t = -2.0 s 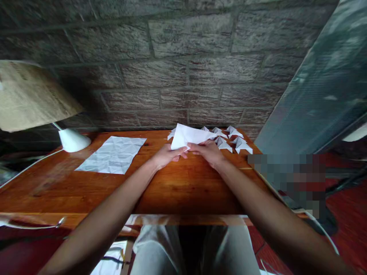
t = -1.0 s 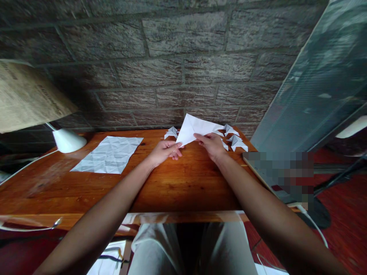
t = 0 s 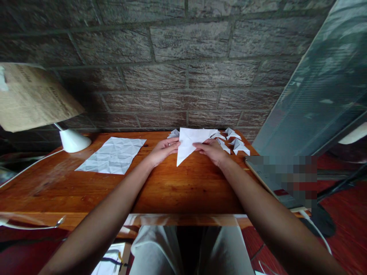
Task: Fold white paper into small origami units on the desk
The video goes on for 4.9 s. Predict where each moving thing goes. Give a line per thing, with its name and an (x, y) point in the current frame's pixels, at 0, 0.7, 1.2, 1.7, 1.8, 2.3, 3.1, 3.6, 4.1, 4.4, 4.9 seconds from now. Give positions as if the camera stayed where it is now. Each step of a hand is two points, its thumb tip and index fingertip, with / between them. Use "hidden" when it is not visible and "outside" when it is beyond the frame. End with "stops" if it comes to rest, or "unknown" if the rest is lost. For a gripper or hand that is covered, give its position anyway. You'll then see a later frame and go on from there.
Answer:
white origami paper: (190, 141) (188, 141) (187, 139) (190, 132) (192, 131) (191, 131) (189, 132) (191, 135) (191, 135) (190, 134) (194, 134)
left hand: (181, 144)/(184, 139) (185, 139)/(184, 147) (183, 135)/(182, 144) (189, 139)/(187, 146) (191, 140)/(188, 145) (192, 147)/(178, 123) (186, 141)/(181, 127) (188, 142)/(185, 129) (191, 145)/(187, 130) (190, 142)/(185, 129) (192, 144)/(188, 132)
right hand: (192, 144)/(195, 145) (188, 143)/(193, 147) (185, 142)/(190, 145) (192, 135)/(194, 139) (194, 132)/(198, 139) (192, 135)/(197, 142) (203, 134)/(200, 130) (198, 141)/(197, 128) (193, 141)/(196, 130) (196, 139)/(195, 129) (205, 130)/(202, 134)

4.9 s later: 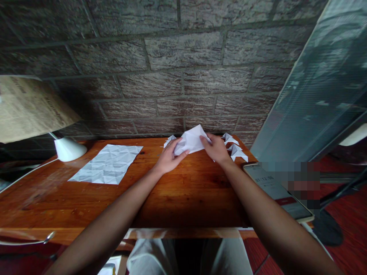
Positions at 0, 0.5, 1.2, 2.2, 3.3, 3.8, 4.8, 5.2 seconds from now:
white origami paper: (190, 141) (188, 141) (186, 163) (187, 158) (183, 161) (190, 161) (193, 162) (194, 164)
left hand: (188, 151)/(184, 139) (176, 140)/(176, 142) (189, 153)/(189, 153) unknown
right hand: (201, 137)/(199, 140) (201, 135)/(201, 136) (195, 146)/(196, 144) (190, 146)/(191, 144) (188, 149)/(186, 147) (190, 145)/(189, 142) (192, 151)/(189, 142) (190, 154)/(188, 144)

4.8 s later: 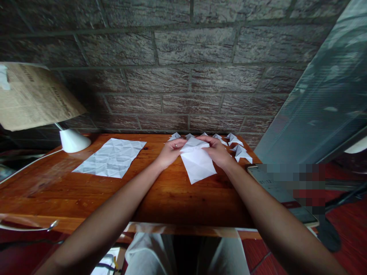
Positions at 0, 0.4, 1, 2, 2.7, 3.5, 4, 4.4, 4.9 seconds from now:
left hand: (191, 150)/(190, 144) (191, 150)/(191, 144) (192, 148)/(192, 148) (193, 150)/(193, 149) (193, 146)/(193, 145) (191, 144)/(191, 144) (185, 137)/(187, 142) (182, 134)/(184, 139) (188, 145)/(189, 136)
right hand: (197, 149)/(194, 140) (195, 152)/(193, 142) (195, 152)/(192, 144) (195, 151)/(190, 145) (195, 144)/(194, 142) (194, 145)/(193, 142) (195, 143)/(193, 142) (193, 145)/(191, 140) (195, 141)/(193, 139)

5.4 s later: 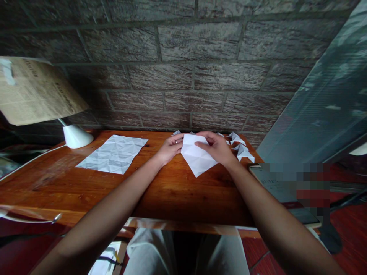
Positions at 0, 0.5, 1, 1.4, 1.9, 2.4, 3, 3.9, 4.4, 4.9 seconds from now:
white origami paper: (197, 155) (197, 157) (201, 164) (204, 163) (203, 163) (193, 138) (187, 131) (197, 128) stops
left hand: (189, 142)/(190, 136) (190, 140)/(191, 136) (193, 149)/(190, 148) (195, 157)/(192, 155) (196, 156)/(192, 153) (188, 138)/(182, 139) (185, 134)/(177, 132) (187, 135)/(184, 131) (183, 131)/(181, 137) (183, 131)/(182, 140)
right hand: (195, 144)/(195, 136) (195, 144)/(193, 137) (196, 144)/(194, 140) (196, 144)/(193, 143) (195, 144)/(192, 144) (193, 140)/(197, 147) (190, 142)/(191, 134) (185, 147)/(187, 139) (186, 146)/(186, 140) (186, 144)/(188, 143)

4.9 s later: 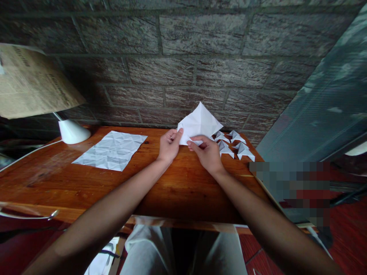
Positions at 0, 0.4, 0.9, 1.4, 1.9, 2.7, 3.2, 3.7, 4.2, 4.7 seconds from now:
white origami paper: (198, 124) (197, 124) (200, 122) (191, 120) (193, 120) (192, 121) (189, 125) (189, 126) (194, 124) (195, 122)
left hand: (185, 127)/(183, 137) (184, 127)/(181, 137) (191, 133)/(189, 134) (184, 128)/(180, 133) (186, 129)/(182, 134) (182, 126)/(181, 133) (179, 126)/(179, 133) (172, 125)/(177, 131) (183, 126)/(182, 126) (182, 127)/(182, 130)
right hand: (187, 141)/(189, 141) (191, 136)/(192, 143) (193, 136)/(196, 138) (189, 140)/(192, 137) (190, 138)/(190, 140) (194, 135)/(192, 142) (191, 136)/(191, 145) (191, 138)/(194, 148) (194, 136)/(196, 145) (194, 136)/(197, 146)

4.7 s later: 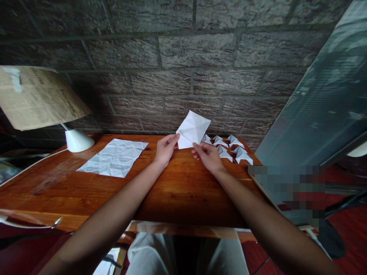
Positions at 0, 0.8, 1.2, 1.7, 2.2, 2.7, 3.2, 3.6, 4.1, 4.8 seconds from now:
white origami paper: (193, 129) (194, 135) (196, 137) (194, 133) (186, 138) (186, 138) (187, 141) (192, 140) (190, 143) (188, 146)
left hand: (181, 134)/(181, 137) (181, 135)/(179, 135) (183, 136)/(178, 129) (186, 139)/(184, 138) (189, 142)/(178, 126) (190, 142)/(180, 133) (189, 142)/(184, 138) (193, 148)/(190, 139) (188, 142)/(187, 142) (188, 141)/(189, 141)
right hand: (192, 142)/(195, 151) (187, 149)/(189, 155) (186, 150)/(189, 155) (189, 146)/(193, 145) (192, 144)/(198, 141) (193, 143)/(197, 142) (195, 142)/(199, 142) (198, 142)/(202, 143) (194, 144)/(194, 143) (191, 148)/(192, 145)

